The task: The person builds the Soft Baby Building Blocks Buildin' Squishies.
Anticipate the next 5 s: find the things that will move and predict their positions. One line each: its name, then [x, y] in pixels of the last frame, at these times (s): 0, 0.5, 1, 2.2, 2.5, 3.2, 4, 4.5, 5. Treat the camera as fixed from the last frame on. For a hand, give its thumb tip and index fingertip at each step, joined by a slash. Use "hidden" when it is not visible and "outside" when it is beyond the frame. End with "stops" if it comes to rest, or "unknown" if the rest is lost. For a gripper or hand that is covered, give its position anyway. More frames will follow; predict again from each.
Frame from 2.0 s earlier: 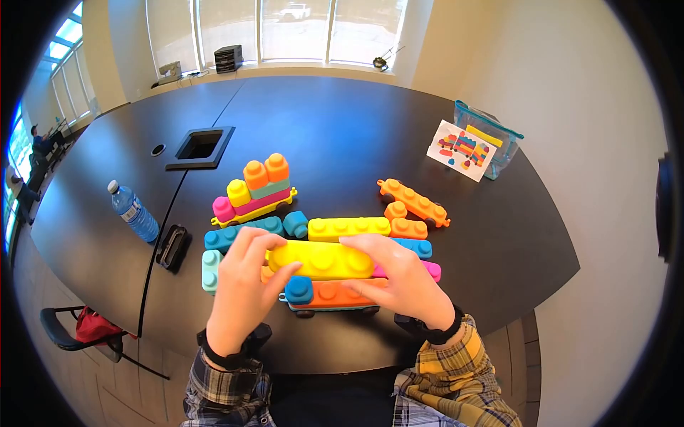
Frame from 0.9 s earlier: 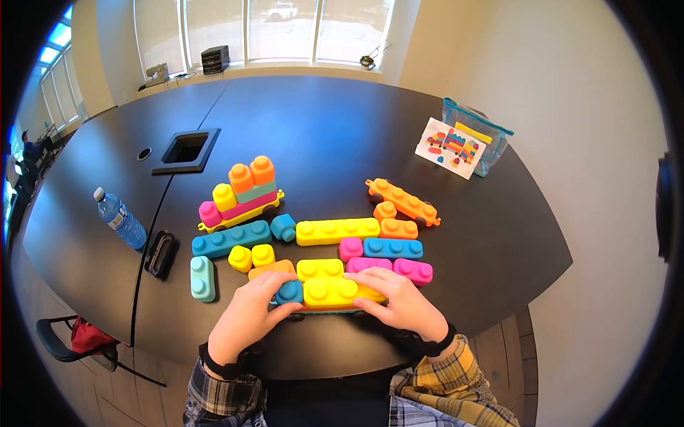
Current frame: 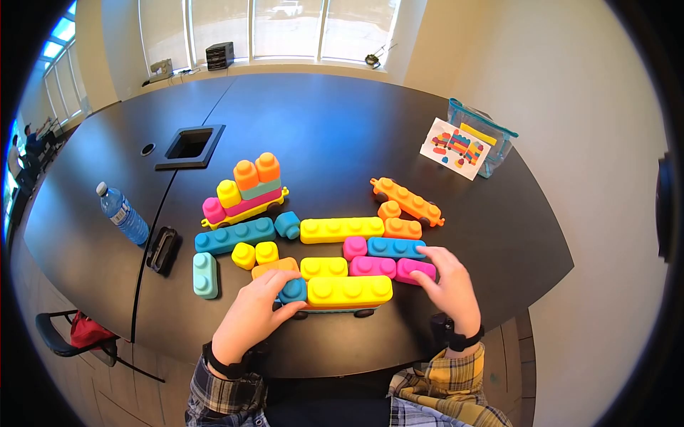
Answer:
yellow three-stud block: [349, 290] [349, 290] [349, 290] [356, 290] [356, 288] [347, 300] stops
pink two-stud block: [416, 271] [419, 263] [305, 285] [305, 285] [306, 285] [306, 283] [302, 281] [302, 281] [304, 292]
pink two-stud block: [373, 267] [373, 267] [373, 267] [373, 266] [399, 252] [367, 278] [363, 279] [362, 280] [362, 290]
teal four-stud block: [235, 236] [235, 236] [235, 236] [235, 236] [235, 236] [235, 236] [235, 234] [226, 225] [337, 265]
light teal wagon with blocks: [336, 309] [335, 308] [316, 308] [335, 307] [335, 307] [334, 306] [325, 305] stops
left hand: [300, 304]/[297, 273] [302, 304]/[297, 272] [302, 308]/[282, 252] [298, 296]/[295, 267] [299, 296]/[296, 267] [299, 296]/[296, 267] [212, 239]/[206, 220] [195, 229]/[186, 219] [287, 264]/[277, 244]
right hand: [413, 271]/[421, 246] [426, 273]/[432, 252] [319, 298]/[318, 264] [386, 272]/[390, 258] [402, 254]/[407, 241] [367, 276]/[368, 259] [361, 280]/[361, 261] [361, 283]/[364, 256] [367, 268]/[369, 239]

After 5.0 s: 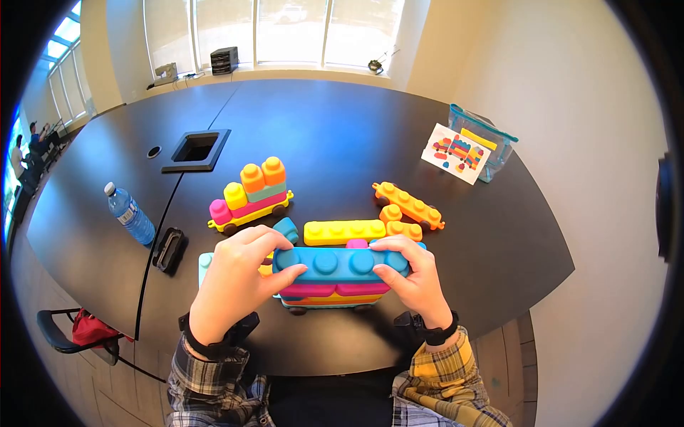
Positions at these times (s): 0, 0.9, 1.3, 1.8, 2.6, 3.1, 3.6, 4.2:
orange two-stud block: hidden hidden [266, 271] [280, 260] [250, 285] [258, 278] stops
left hand: [292, 263]/[283, 244] [294, 269]/[283, 254] [272, 276]/[274, 260] [255, 268]/[252, 229] [243, 299]/[234, 284] [268, 268]/[260, 255] [301, 293]/[301, 257] [288, 290]/[286, 256]
right hand: [368, 268]/[370, 239] [359, 270]/[360, 254] [362, 269]/[362, 252] [361, 270]/[363, 253] [371, 268]/[370, 254] [383, 267]/[382, 255] [404, 234]/[395, 223] [381, 222]/[382, 208]

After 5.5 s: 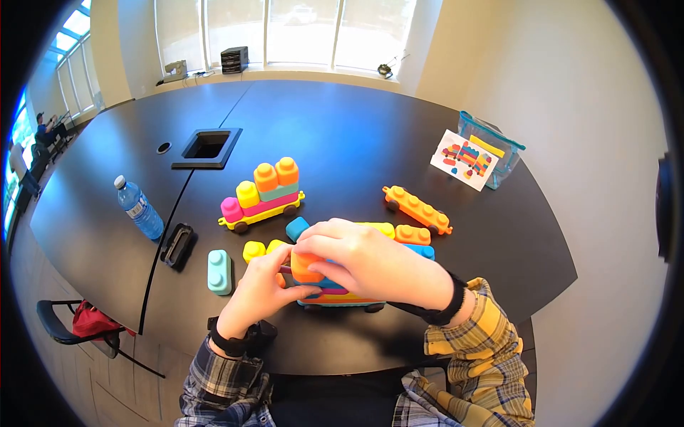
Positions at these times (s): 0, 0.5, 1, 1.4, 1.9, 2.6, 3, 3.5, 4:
yellow three-stud block: [351, 297] [359, 297] [372, 183] [364, 193] stops
pink two-stud block: [331, 290] [328, 292] [342, 170] [338, 181] stops
pink two-stud block: hidden [380, 290] [394, 173] [379, 184] stops
teal four-stud block: [333, 280] [360, 272] [372, 151] [359, 165] stops
orange single-stud block: [306, 265] [312, 265] [328, 133] [325, 151] stops
light teal wagon with blocks: [340, 303] [346, 303] [362, 195] [354, 203] stops
orange wagon base: [417, 209] [417, 209] [417, 209] hidden hidden [416, 207] [411, 221] [340, 292] [346, 292]
blue three-stud block: [421, 252] [421, 252] [421, 252] [421, 252] [421, 252] [421, 252] [421, 252] [421, 252] [400, 251]
left hand: [317, 290]/[306, 251] [311, 301]/[304, 267] [330, 180]/[323, 155] [320, 183]/[313, 168] [276, 194]/[279, 156] [283, 203]/[278, 159] [304, 275]/[299, 219] [315, 311]/[323, 270] [313, 311]/[321, 277]
right hand: [318, 268]/[302, 247] [388, 302]/[386, 265] [399, 190]/[401, 163] [381, 198]/[384, 174] [381, 197]/[384, 176] [422, 223]/[428, 204] [428, 246]/[431, 217] [368, 305]/[362, 276] [394, 268]/[400, 248]

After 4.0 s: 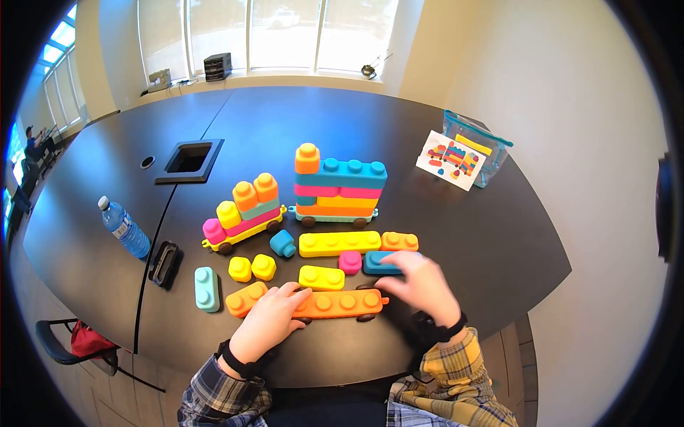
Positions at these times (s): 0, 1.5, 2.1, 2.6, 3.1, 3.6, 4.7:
blue three-stud block: [385, 263] [323, 299] [319, 300] [317, 299] [332, 302] [319, 300] [323, 300]
yellow single-stud block: [239, 269] [239, 269] [239, 269] [245, 261] [332, 282] [368, 294] [371, 296]
left hand: [301, 324]/[307, 290] [301, 309]/[301, 286] [247, 275]/[248, 248] [243, 265]/[244, 249] [329, 299]/[339, 265] [293, 313]/[300, 289] [299, 312]/[305, 290]
right hand: [381, 279]/[386, 257] [346, 301]/[353, 286] [342, 303]/[352, 286] [340, 304]/[348, 272] [337, 298]/[334, 264] [380, 304]/[371, 279] [405, 249]/[406, 230]

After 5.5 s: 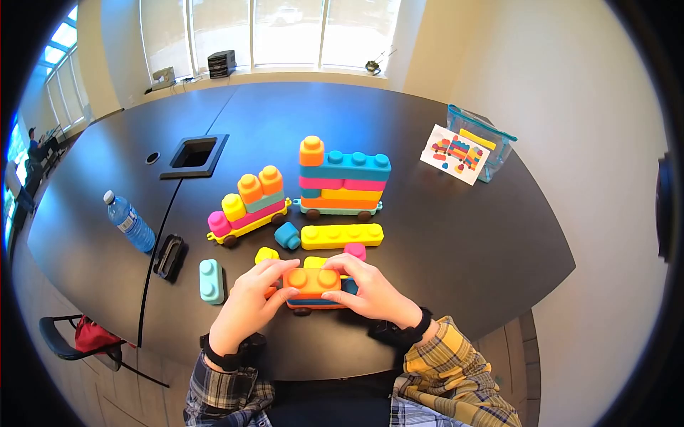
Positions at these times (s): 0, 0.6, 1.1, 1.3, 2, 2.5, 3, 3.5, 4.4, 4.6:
orange two-stud block: hidden hidden [254, 281] [288, 270] [366, 278] stops
yellow single-stud block: hidden hidden hidden [364, 285] [370, 298] hidden hidden hidden hidden [364, 296]
yellow two-stud block: [317, 263] [317, 263] [317, 263] [317, 263] [317, 263] [317, 263] [317, 263] [317, 263] [318, 258] [297, 245]
left hand: [291, 289]/[295, 259] [279, 284]/[276, 260] [250, 298]/[245, 272] [282, 289]/[279, 251] [306, 300]/[302, 268] [305, 297]/[301, 266] [305, 297]/[301, 265] [289, 265]/[300, 246] [303, 262]/[310, 242] [278, 260]/[285, 230]
right hand: [322, 295]/[324, 265] [320, 299]/[322, 271] [321, 299]/[318, 256] [326, 291]/[325, 240] [377, 290]/[377, 260] [366, 283]/[361, 260] [362, 288]/[360, 265] stops

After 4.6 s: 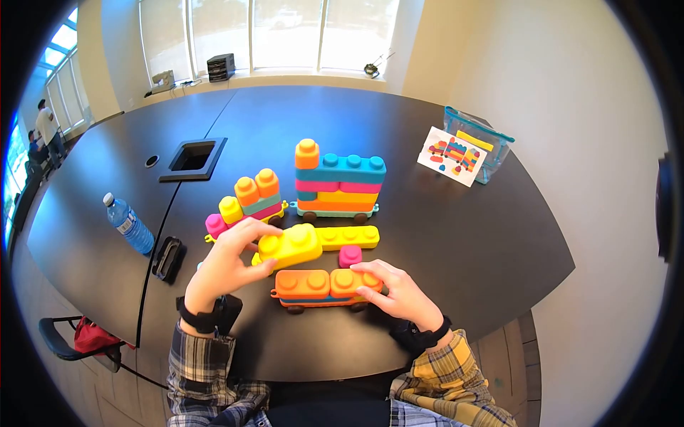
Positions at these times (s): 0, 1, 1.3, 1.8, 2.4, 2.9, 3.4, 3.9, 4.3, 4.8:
yellow two-stud block: [290, 246] [298, 277] [295, 276] [295, 277] [298, 277] [296, 276] [296, 276] [295, 277] [295, 277] [303, 282]
yellow single-stud block: hidden hidden [262, 261] [266, 231] [350, 257] [342, 274] [339, 276] [339, 275] [339, 276] [337, 283]
teal single-stud block: [281, 238] [281, 238] [281, 238] [281, 238] [281, 238] [281, 238] [281, 238] [285, 240] [278, 226] [323, 242]
left hand: [273, 261]/[280, 232] [273, 282]/[285, 247] [261, 270]/[259, 241] [270, 245]/[264, 213] [306, 282]/[304, 237] [294, 290]/[292, 255] [291, 289]/[294, 253] [284, 250]/[296, 218] [279, 239]/[279, 213] [322, 258]/[319, 227]
right hand: [357, 288]/[354, 266] [354, 287]/[350, 264] [351, 286]/[349, 264] [355, 278]/[352, 246] [349, 272]/[352, 235] [342, 289]/[342, 253] [336, 290]/[336, 257] [337, 291]/[337, 256] [337, 294]/[337, 254] [325, 267]/[330, 215]

